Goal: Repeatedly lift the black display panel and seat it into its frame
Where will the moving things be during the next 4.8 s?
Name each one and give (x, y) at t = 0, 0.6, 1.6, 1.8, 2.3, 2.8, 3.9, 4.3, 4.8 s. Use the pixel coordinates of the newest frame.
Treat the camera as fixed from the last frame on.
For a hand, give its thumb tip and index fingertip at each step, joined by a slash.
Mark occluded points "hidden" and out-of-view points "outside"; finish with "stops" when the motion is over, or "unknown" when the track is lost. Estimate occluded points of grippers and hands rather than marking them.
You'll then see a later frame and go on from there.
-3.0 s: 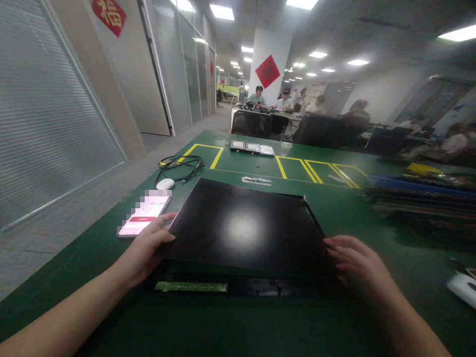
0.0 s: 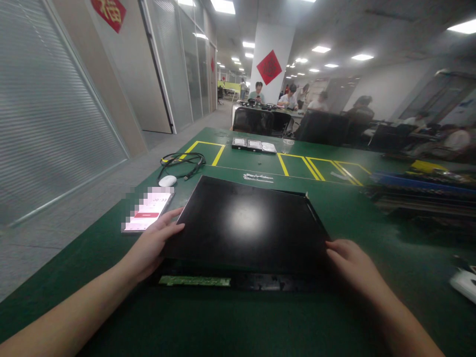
left hand: (189, 225)/(189, 208) (188, 224)/(189, 209) (188, 235)/(188, 221) (188, 232)/(188, 221) (190, 236)/(190, 220) (187, 267)/(202, 242) (185, 268)/(203, 253) (180, 234)/(187, 226) (177, 235)/(190, 225)

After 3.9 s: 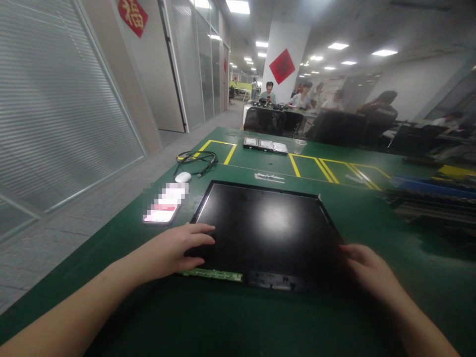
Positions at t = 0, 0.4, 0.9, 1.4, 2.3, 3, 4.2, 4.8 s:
left hand: (199, 260)/(215, 247) (195, 228)/(201, 221) (192, 229)/(203, 220) (190, 226)/(202, 219) (192, 225)/(201, 209) (193, 226)/(202, 211) (205, 224)/(205, 209) (203, 219)/(204, 204)
right hand: (347, 259)/(339, 249) (349, 259)/(340, 249) (349, 259)/(340, 249) (349, 258)/(340, 250) (350, 258)/(341, 249) (346, 254)/(344, 243) (344, 255)/(336, 241) (342, 253)/(335, 241)

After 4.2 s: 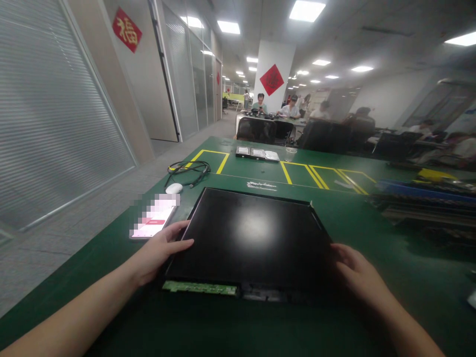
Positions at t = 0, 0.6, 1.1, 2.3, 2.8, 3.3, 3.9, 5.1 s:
black display panel: (253, 236) (253, 234) (254, 228) hidden hidden hidden (366, 235) (345, 220)
left hand: (196, 238)/(196, 222) (194, 233)/(195, 216) (191, 230)/(190, 205) (201, 255)/(212, 243) stops
right hand: (337, 262)/(329, 247) (334, 259)/(328, 247) (337, 248)/(335, 242) unknown

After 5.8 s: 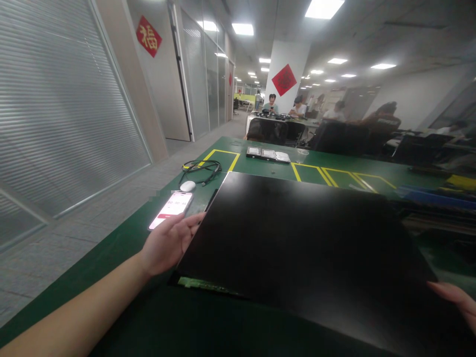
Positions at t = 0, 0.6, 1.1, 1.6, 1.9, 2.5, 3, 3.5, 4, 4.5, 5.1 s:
black display panel: (312, 248) (248, 232) (253, 225) (266, 224) (276, 229) (274, 228) (272, 235) (279, 231) (273, 238) (272, 240) (268, 239)
left hand: (190, 215)/(213, 215) (178, 214)/(190, 198) (191, 217)/(198, 198) (204, 229)/(203, 204) (211, 238)/(209, 213) (211, 237)/(210, 215) (212, 237)/(211, 215) (214, 236)/(212, 213) (213, 238)/(212, 216) (213, 238)/(213, 217) (213, 233)/(214, 217)
right hand: (418, 288)/(426, 290) (351, 260)/(335, 252) (362, 257)/(352, 242) (355, 258)/(357, 246) (351, 257)/(354, 242) (346, 255)/(353, 240) (344, 256)/(346, 242) (348, 254)/(352, 239) (345, 255)/(346, 242) stops

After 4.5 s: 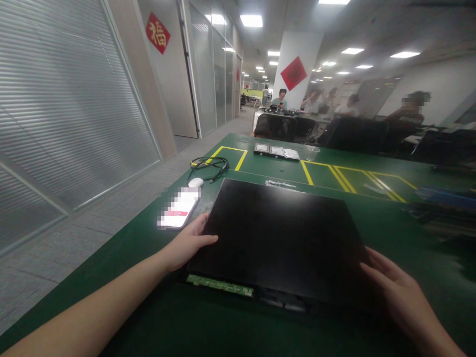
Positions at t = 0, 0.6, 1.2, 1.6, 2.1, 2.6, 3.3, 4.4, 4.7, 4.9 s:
black display panel: (281, 241) (276, 239) (274, 240) (273, 240) (270, 237) (269, 237) (271, 234) stops
left hand: (221, 237)/(221, 215) (221, 232)/(221, 215) (221, 232)/(222, 216) (219, 232)/(220, 216) (212, 232)/(214, 214) (210, 236)/(216, 214) (217, 234)/(220, 212) (219, 231)/(217, 211) stops
right hand: (360, 260)/(360, 246) (358, 259)/(358, 247) (358, 259)/(365, 246) (357, 262)/(358, 248) (358, 263)/(356, 248) (358, 262)/(355, 249) (359, 265)/(356, 249) (356, 264)/(352, 253) (360, 269)/(356, 261) (366, 268)/(361, 262)

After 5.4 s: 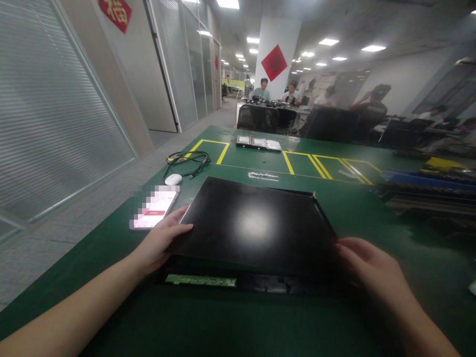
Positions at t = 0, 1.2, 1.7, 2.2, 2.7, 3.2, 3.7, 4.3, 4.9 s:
right hand: (339, 246)/(337, 245) (345, 280)/(353, 274) (346, 283)/(356, 280) (343, 280)/(348, 275) (343, 281)/(345, 268) (343, 278)/(337, 259) stops

